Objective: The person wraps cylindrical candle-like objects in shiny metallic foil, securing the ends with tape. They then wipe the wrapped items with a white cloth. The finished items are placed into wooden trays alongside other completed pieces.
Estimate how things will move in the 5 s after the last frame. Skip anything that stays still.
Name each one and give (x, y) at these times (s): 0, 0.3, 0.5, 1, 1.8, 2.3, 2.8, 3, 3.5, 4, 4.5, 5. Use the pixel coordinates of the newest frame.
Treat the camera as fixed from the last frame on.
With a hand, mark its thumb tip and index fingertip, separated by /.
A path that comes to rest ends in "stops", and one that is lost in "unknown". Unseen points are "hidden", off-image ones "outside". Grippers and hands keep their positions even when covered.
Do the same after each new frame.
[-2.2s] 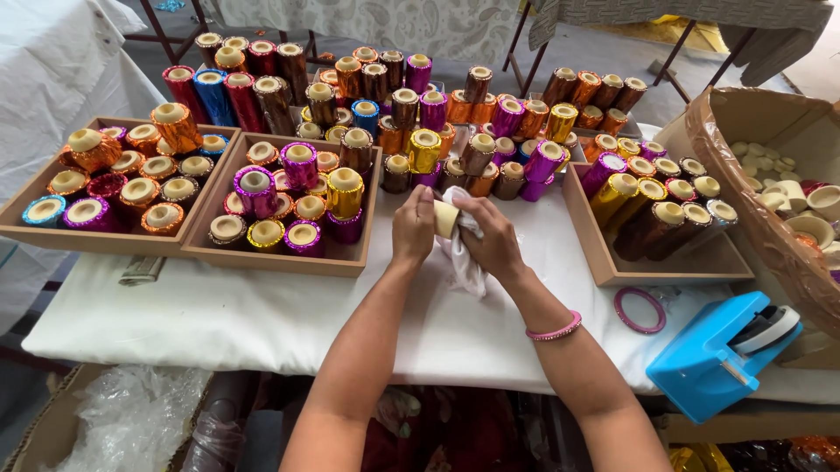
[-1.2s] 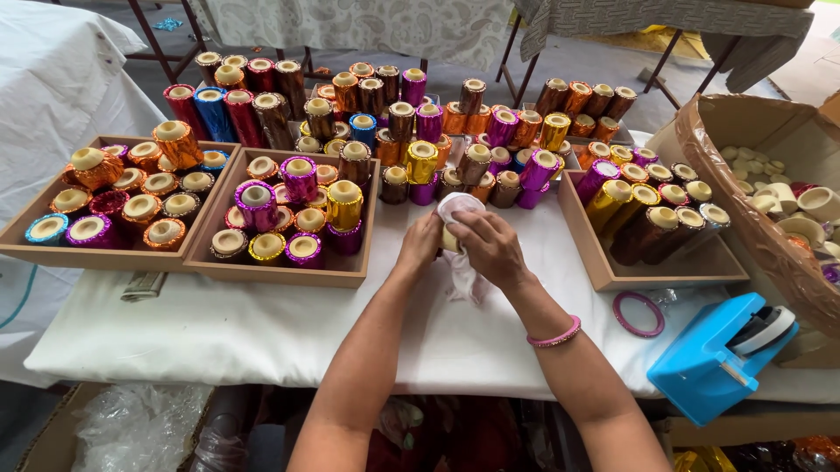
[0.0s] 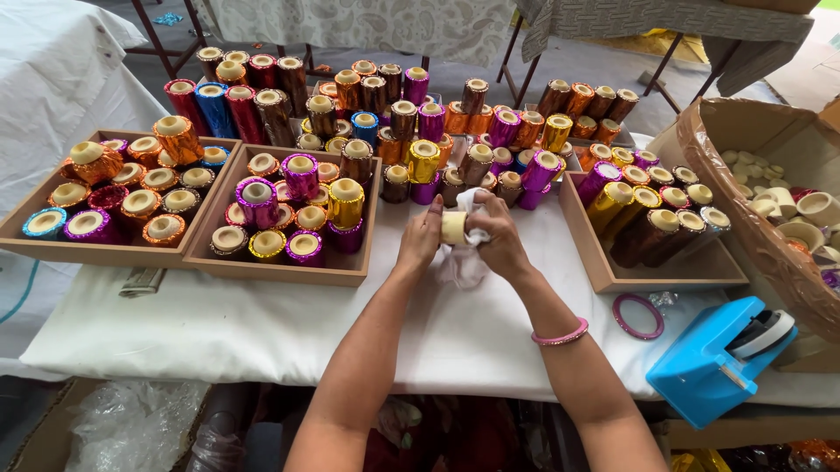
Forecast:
cream cylindrical cup: (453, 227) (454, 218) (453, 217) (449, 207) (453, 206) (442, 208) (417, 199) (434, 213) (453, 225) (443, 225) (447, 220) (434, 230)
white wiping cloth: (467, 246) (463, 247) (469, 241) (473, 226) (473, 236) (470, 221) (449, 232) (463, 214) (471, 233) (459, 234) (466, 230) (450, 227)
left hand: (438, 199)/(448, 225) (441, 196)/(449, 216) (453, 206)/(446, 204) (456, 209)/(448, 203) (466, 218)/(444, 199) (463, 214)/(438, 181) (408, 188)/(406, 188) (420, 190)/(422, 199) (453, 205)/(443, 206) (432, 198)/(432, 215) (444, 199)/(439, 208) (426, 198)/(432, 211)
right hand: (472, 240)/(462, 225) (468, 234)/(465, 206) (471, 236)/(466, 214) (468, 226)/(480, 199) (476, 212)/(472, 201) (473, 221)/(477, 193) (449, 259)/(448, 213) (471, 225)/(474, 199) (464, 230)/(460, 214) (445, 245)/(450, 214) (449, 241)/(455, 213) (448, 257)/(442, 209)

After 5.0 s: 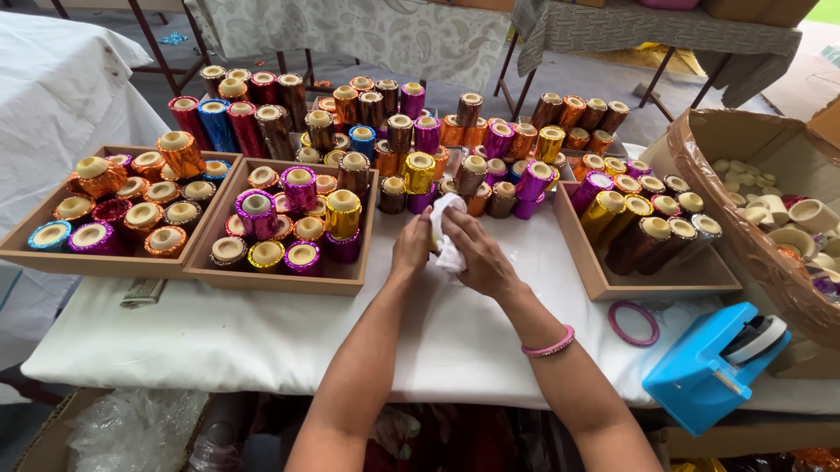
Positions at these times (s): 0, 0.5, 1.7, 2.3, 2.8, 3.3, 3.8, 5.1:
cream cylindrical cup: (433, 240) (446, 220) (443, 226) (448, 218) (430, 218) (440, 214) (452, 218) (446, 231)
white wiping cloth: (449, 236) (472, 230) (460, 245) (473, 234) (452, 248) (472, 220) (481, 230) (469, 233)
left hand: (425, 209)/(432, 221) (453, 219)/(441, 207) (433, 204)/(432, 210) (453, 216)/(442, 202) (412, 200)/(415, 211) (439, 215)/(428, 205) (465, 230)/(444, 215) (460, 245)/(440, 219)
right hand: (447, 266)/(441, 219) (458, 232)/(470, 210) (456, 241)/(466, 220) (458, 227)/(472, 206) (444, 263)/(454, 232) (463, 232)/(471, 207) (479, 219)/(471, 213) (469, 242)/(473, 227)

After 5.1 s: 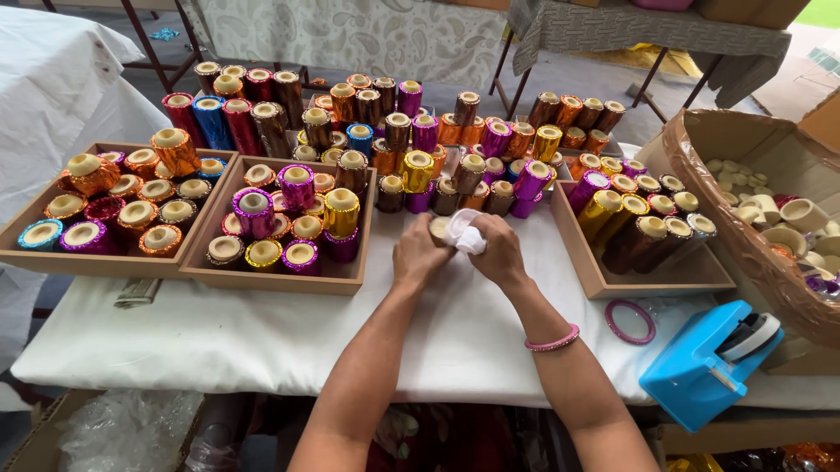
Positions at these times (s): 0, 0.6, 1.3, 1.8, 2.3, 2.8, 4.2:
cream cylindrical cup: (441, 231) (452, 232) (450, 222) (448, 236) (460, 229) (473, 229) (433, 214)
white wiping cloth: (465, 232) (477, 233) (472, 244) (464, 230) (483, 225) (496, 222) (455, 251)
left hand: (456, 244)/(436, 219) (452, 220)/(450, 219) (443, 210)/(440, 211) (443, 214)/(452, 219) (453, 221)/(460, 214) (470, 240)/(467, 216) (418, 202)/(419, 206)
right hand: (465, 242)/(468, 226) (465, 234)/(469, 220) (455, 244)/(460, 223) (450, 241)/(457, 216) (467, 230)/(478, 217) (488, 210)/(484, 209) (452, 275)/(456, 236)

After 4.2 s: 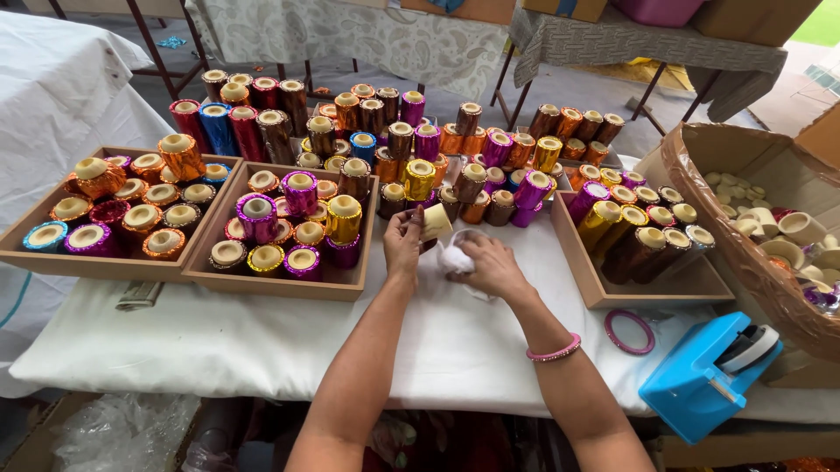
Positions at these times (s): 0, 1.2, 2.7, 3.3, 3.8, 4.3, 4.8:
cream cylindrical cup: (434, 222) (451, 237) (452, 232) (453, 241) (436, 228) (431, 227) (443, 237)
white wiping cloth: (455, 258) (471, 241) (476, 241) (476, 243) (460, 248) (465, 238) (475, 225)
left hand: (419, 209)/(420, 213) (464, 253)/(451, 216) (458, 248)/(448, 204) (456, 252)/(452, 223) (449, 239)/(434, 213) (447, 226)/(434, 215) (429, 210)/(437, 238)
right hand: (453, 282)/(457, 243) (456, 257)/(460, 235) (465, 231)/(468, 226) (470, 223)/(473, 222) (456, 253)/(455, 239) (451, 243)/(454, 225) (475, 244)/(480, 214)

